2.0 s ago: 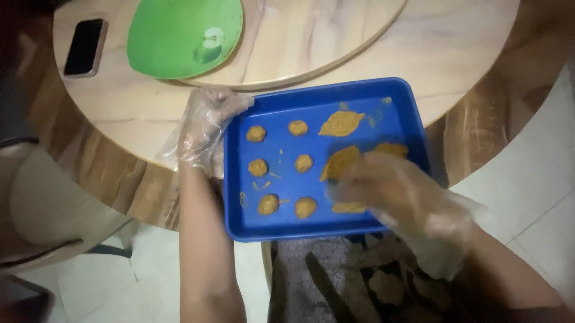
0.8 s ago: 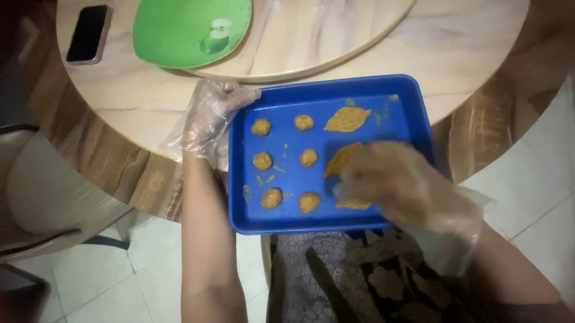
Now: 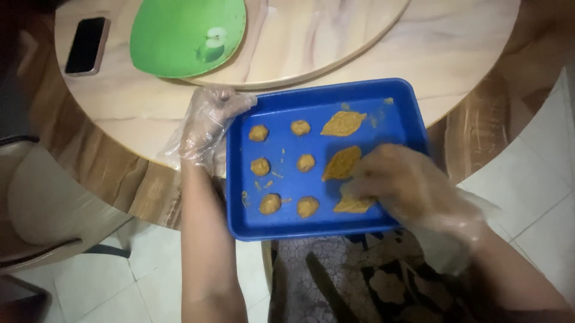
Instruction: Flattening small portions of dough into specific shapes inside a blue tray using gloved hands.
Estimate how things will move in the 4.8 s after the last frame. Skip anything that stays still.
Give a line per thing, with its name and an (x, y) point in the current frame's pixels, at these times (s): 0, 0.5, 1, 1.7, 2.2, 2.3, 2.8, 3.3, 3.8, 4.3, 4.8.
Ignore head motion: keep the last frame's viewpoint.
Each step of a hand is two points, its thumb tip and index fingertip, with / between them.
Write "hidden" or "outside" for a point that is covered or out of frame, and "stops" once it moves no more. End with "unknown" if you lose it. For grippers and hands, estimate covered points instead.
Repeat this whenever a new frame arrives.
left hand: (256, 98)/(242, 111) (258, 96)/(228, 114) (257, 97)/(232, 114) (257, 96)/(230, 112) (258, 96)/(239, 111) (258, 95)/(235, 113) (256, 98)/(242, 112) (258, 96)/(228, 113) stops
right hand: (364, 197)/(362, 205) (380, 189)/(367, 183) (382, 174)/(373, 190) (375, 198)/(356, 187) (376, 190)/(356, 188) (378, 200)/(360, 188) (388, 160)/(406, 154) (383, 201)/(367, 195) (381, 193)/(370, 192) (384, 198)/(362, 190) (373, 167)/(383, 184)

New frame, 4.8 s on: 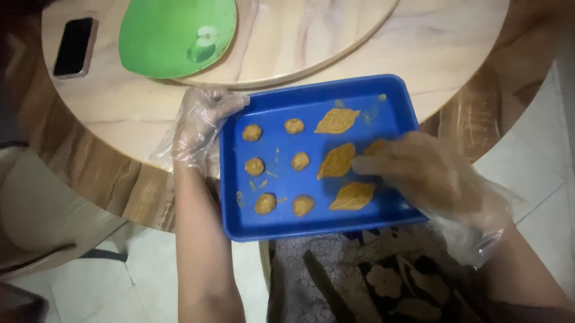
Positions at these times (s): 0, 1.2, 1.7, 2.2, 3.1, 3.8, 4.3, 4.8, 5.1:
left hand: (251, 96)/(219, 116) (247, 100)/(227, 116) (248, 101)/(234, 114) (249, 99)/(222, 116) (247, 101)/(237, 112) (249, 100)/(230, 116) (252, 99)/(239, 114) (250, 99)/(225, 115) (251, 100)/(221, 117)
right hand: (365, 166)/(376, 182) (354, 190)/(329, 195) (331, 184)/(323, 190) (333, 205)/(321, 202) (345, 199)/(335, 202) (353, 195)/(330, 195) (350, 196)/(356, 203) (366, 196)/(357, 203) (360, 203)/(343, 193)

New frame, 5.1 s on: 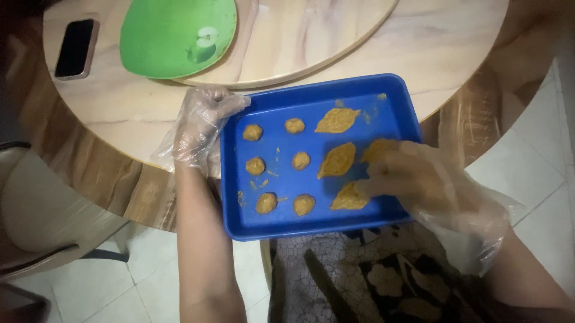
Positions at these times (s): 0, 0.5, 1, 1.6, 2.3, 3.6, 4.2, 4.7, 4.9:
left hand: (251, 99)/(222, 116) (250, 99)/(230, 113) (250, 99)/(226, 116) (248, 98)/(238, 111) (241, 90)/(235, 113) (244, 90)/(237, 107) stops
right hand: (361, 202)/(344, 192) (373, 196)/(364, 188) (352, 196)/(343, 192) (369, 176)/(348, 181) (381, 150)/(364, 122) (357, 152)/(342, 137) (355, 162)/(336, 148) (359, 154)/(343, 144) (360, 153)/(348, 145)

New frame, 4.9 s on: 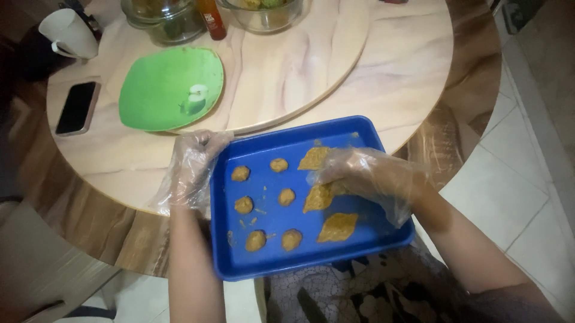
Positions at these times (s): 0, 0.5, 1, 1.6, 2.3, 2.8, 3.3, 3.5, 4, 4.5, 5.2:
right hand: (340, 185)/(329, 179) (340, 179)/(338, 175) (350, 177)/(346, 173) (341, 189)/(330, 176) (333, 188)/(318, 180) (326, 179)/(316, 183) (324, 179)/(319, 191) (326, 179)/(321, 193) (327, 178)/(325, 188) (322, 171)/(330, 186) (320, 170)/(330, 184)

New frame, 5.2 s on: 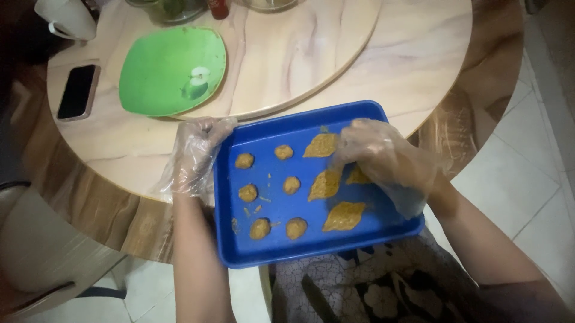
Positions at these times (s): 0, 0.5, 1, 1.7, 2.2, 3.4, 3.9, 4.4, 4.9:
right hand: (329, 158)/(339, 173) (334, 160)/(340, 173) (334, 159)/(335, 171) (344, 161)/(337, 170) (321, 155)/(310, 162) (345, 159)/(325, 165) (346, 157)/(325, 165) (342, 159)/(321, 171) (341, 170)/(322, 182)

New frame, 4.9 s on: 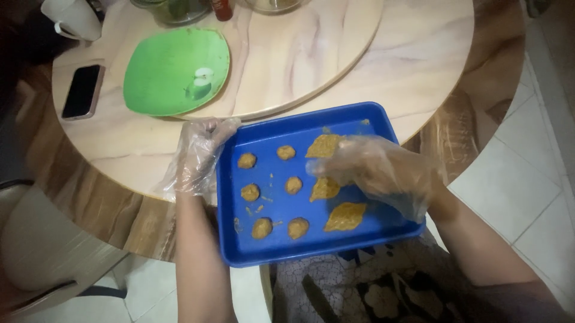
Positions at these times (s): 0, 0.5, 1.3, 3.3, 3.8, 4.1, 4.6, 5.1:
right hand: (343, 170)/(324, 182) (346, 166)/(327, 184) (323, 174)/(317, 182) (497, 89)/(464, 64) (435, 114)/(407, 95) (557, 161)/(473, 55) (347, 187)/(317, 138) (328, 186)/(294, 142)

